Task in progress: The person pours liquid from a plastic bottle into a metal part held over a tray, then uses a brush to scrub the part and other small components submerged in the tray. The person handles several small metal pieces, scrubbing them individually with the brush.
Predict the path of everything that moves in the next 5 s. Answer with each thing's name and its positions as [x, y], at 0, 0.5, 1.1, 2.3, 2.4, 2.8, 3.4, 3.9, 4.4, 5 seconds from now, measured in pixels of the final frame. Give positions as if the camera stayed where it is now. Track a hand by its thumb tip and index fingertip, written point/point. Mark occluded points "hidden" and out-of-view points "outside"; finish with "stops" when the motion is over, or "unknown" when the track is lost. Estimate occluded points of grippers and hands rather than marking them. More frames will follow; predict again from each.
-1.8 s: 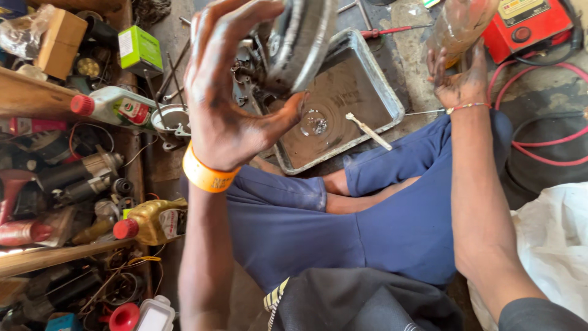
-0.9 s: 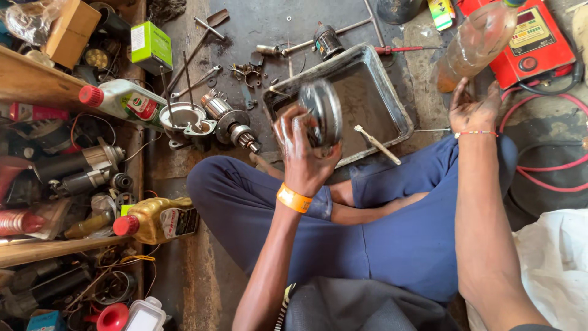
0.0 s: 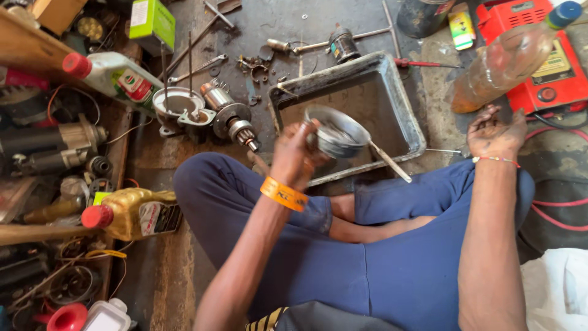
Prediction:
round metal end cover: [336, 131] [224, 61] [230, 72] [253, 96] stops
forked metal lever: [252, 66] [252, 66] [252, 66] [252, 66] [252, 66] [252, 66] [252, 66] [289, 82] [331, 100] [333, 120]
metal coil spring: hidden hidden hidden hidden hidden [318, 127] [333, 125] stops
left hand: [313, 124]/[306, 126] [228, 83]/[222, 42] [241, 95]/[255, 71] [229, 66]/[223, 63] [248, 60]/[240, 56] [324, 117]/[322, 109] [238, 70]/[242, 65] [230, 77]/[233, 76] [311, 93]/[318, 88] [320, 81]/[323, 81]
right hand: [528, 114]/[499, 111] [527, 111]/[496, 108] [526, 114]/[496, 110] [519, 112]/[490, 112] [518, 111]/[490, 110] [522, 111]/[493, 111] [517, 110]/[487, 109] [513, 107]/[485, 106] [519, 110]/[490, 107] [518, 108]/[490, 107]

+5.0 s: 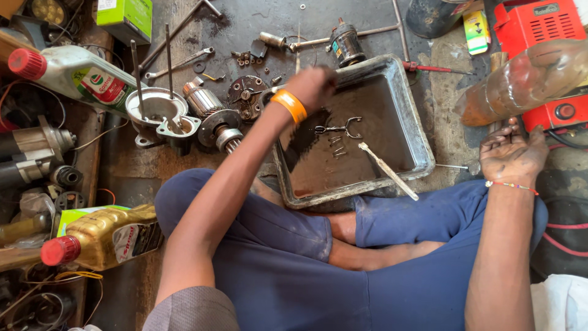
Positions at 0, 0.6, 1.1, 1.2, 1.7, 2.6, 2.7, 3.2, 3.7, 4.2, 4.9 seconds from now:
left hand: [328, 87]/[331, 86] [233, 52]/[234, 50] [195, 55]/[193, 59] [196, 56]/[192, 58] [198, 52]/[204, 52] [238, 52]/[240, 44] [208, 52]/[210, 46] [199, 46]/[201, 52] [204, 64]/[201, 65] [307, 124]/[312, 116] [309, 96]/[304, 92]
right hand: [546, 127]/[517, 125] [550, 126]/[520, 123] [547, 128]/[519, 123] [548, 129]/[519, 124] [546, 129]/[518, 124] [550, 127]/[521, 123] [552, 127]/[523, 123] [554, 126]/[523, 126] [549, 127]/[520, 126] [536, 129]/[514, 132] [284, 54]/[288, 43]

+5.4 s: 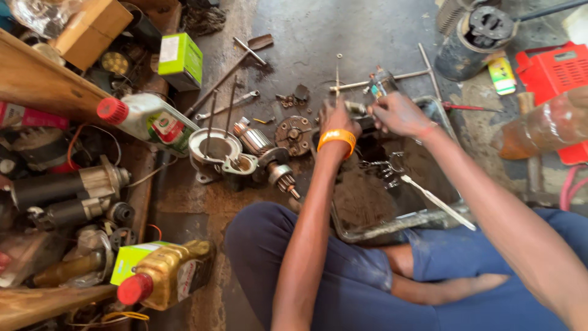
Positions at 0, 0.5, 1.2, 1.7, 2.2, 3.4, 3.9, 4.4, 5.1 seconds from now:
cylindrical metal plunger: [355, 108] hidden hidden hidden [377, 215] stops
black starter solenoid: [382, 85] [382, 85] [380, 84] [381, 87] [386, 81] [376, 91] [363, 103] [345, 111] [345, 111]
T-handle socket wrench: [401, 76] [401, 76] [401, 76] [401, 76] [401, 76] [401, 76] [401, 76] [375, 84] [362, 72]
left hand: [351, 121]/[343, 94] [371, 168]/[371, 160] [373, 162]/[375, 158] [373, 147]/[372, 144] [372, 109]/[368, 111] [333, 89]/[341, 98] [321, 88]/[329, 93] [315, 88]/[324, 89] [318, 85]/[325, 88]
right hand: [371, 110]/[374, 120] [405, 117]/[402, 120] [371, 103]/[392, 93] [373, 104]/[396, 94] [392, 78]/[388, 83] [382, 111]/[388, 78] [378, 110]/[368, 87] [362, 90]/[365, 72] [371, 79]/[371, 74]

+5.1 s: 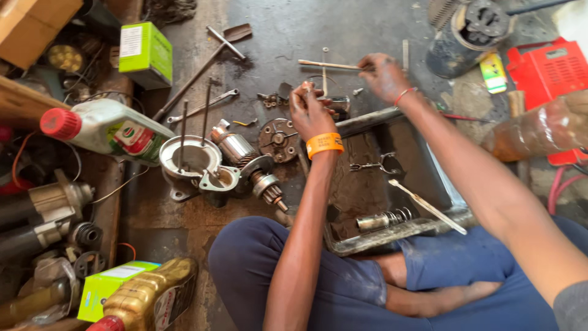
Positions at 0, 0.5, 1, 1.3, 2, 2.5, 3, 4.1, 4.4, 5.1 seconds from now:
white toothbrush: [427, 206] [427, 206] [427, 206] [427, 206] [427, 206] [426, 207] [438, 214] [416, 212] [429, 202] [433, 191]
forked metal lever: [377, 165] [377, 165] [377, 165] [377, 165] [377, 165] [387, 173] [382, 177] [385, 174] stops
left hand: [308, 87]/[316, 90] [317, 94]/[326, 104] [327, 98]/[337, 103] [332, 96]/[341, 100] [358, 104]/[361, 110] [363, 164]/[362, 160] [363, 177]/[363, 178] [365, 169]/[364, 179] [364, 169]/[360, 173] [363, 170]/[359, 172]
right hand: [364, 76]/[364, 70] [499, 191]/[492, 183] [459, 59]/[541, 15] [446, 43]/outside [465, 80]/[516, 42] [428, 215]/[423, 196] [439, 215]/[432, 199] [424, 212]/[414, 197] [427, 206]/[420, 188] [427, 201]/[423, 183]

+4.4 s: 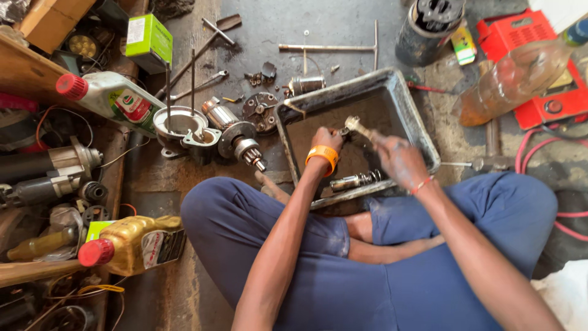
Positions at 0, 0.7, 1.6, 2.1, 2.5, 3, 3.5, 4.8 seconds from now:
left hand: [336, 132]/[335, 138] [336, 134]/[335, 138] [334, 132]/[336, 138] [333, 131]/[335, 136] [334, 131]/[334, 135] [333, 130]/[332, 132] [331, 128]/[330, 134] [337, 130]/[339, 125]

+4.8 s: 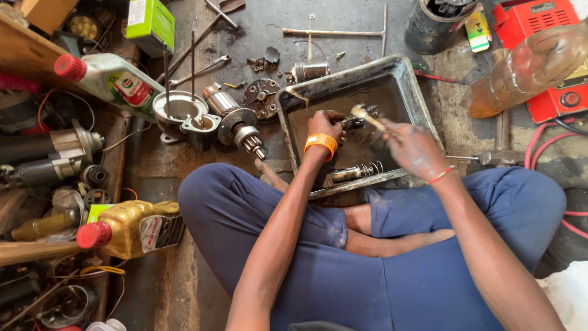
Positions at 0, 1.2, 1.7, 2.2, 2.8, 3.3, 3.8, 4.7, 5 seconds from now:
white toothbrush: [375, 122] [370, 130] [368, 119] [369, 117] [370, 123] [370, 126] [380, 122] [364, 128] [379, 133]
right hand: [387, 137]/[382, 123] [380, 141]/[373, 129] [380, 138]/[375, 124] [380, 138]/[374, 125] [381, 136]/[376, 122] [383, 135]/[378, 120] [388, 131]/[386, 120] [376, 140]/[371, 129] [390, 142]/[385, 134]

